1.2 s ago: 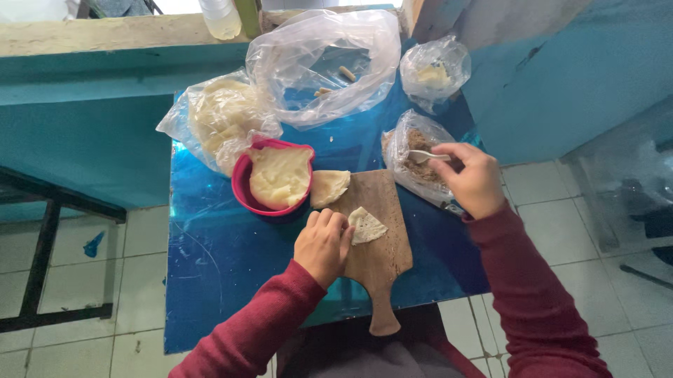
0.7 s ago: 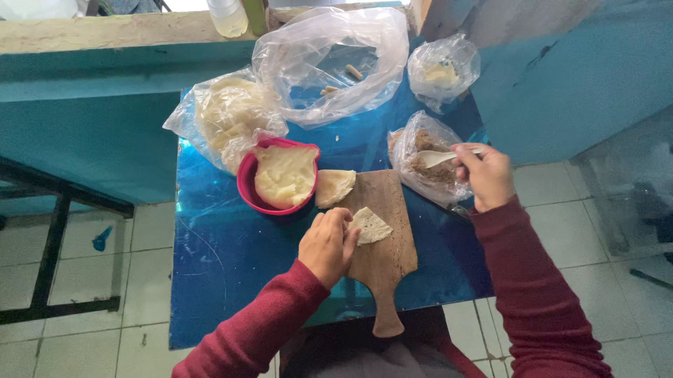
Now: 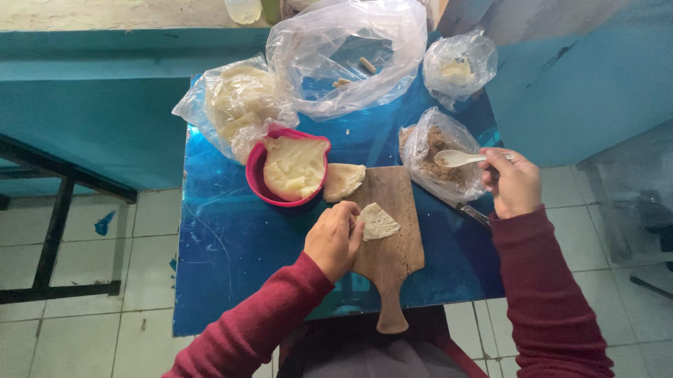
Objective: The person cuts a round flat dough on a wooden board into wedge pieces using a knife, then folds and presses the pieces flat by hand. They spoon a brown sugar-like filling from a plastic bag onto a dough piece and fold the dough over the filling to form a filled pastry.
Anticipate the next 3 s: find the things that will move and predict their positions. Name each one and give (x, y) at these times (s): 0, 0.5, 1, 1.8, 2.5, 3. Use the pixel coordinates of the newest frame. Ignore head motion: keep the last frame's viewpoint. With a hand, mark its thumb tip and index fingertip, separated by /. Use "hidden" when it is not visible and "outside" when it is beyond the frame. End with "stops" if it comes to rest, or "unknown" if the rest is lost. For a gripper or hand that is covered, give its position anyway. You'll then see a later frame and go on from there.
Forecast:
white plastic spoon: (463, 159) (456, 160) (410, 201) (448, 180) (446, 172) (446, 172)
left hand: (363, 224)/(355, 214) (362, 224)/(355, 214) (360, 224)/(353, 212) (364, 224)/(357, 211) (367, 231)/(368, 211) (369, 231)/(371, 217)
right hand: (491, 150)/(486, 151) (481, 149)/(476, 150) (440, 192)/(431, 192) (453, 198)/(455, 191) (393, 230)/(398, 227) (388, 229)/(386, 218)

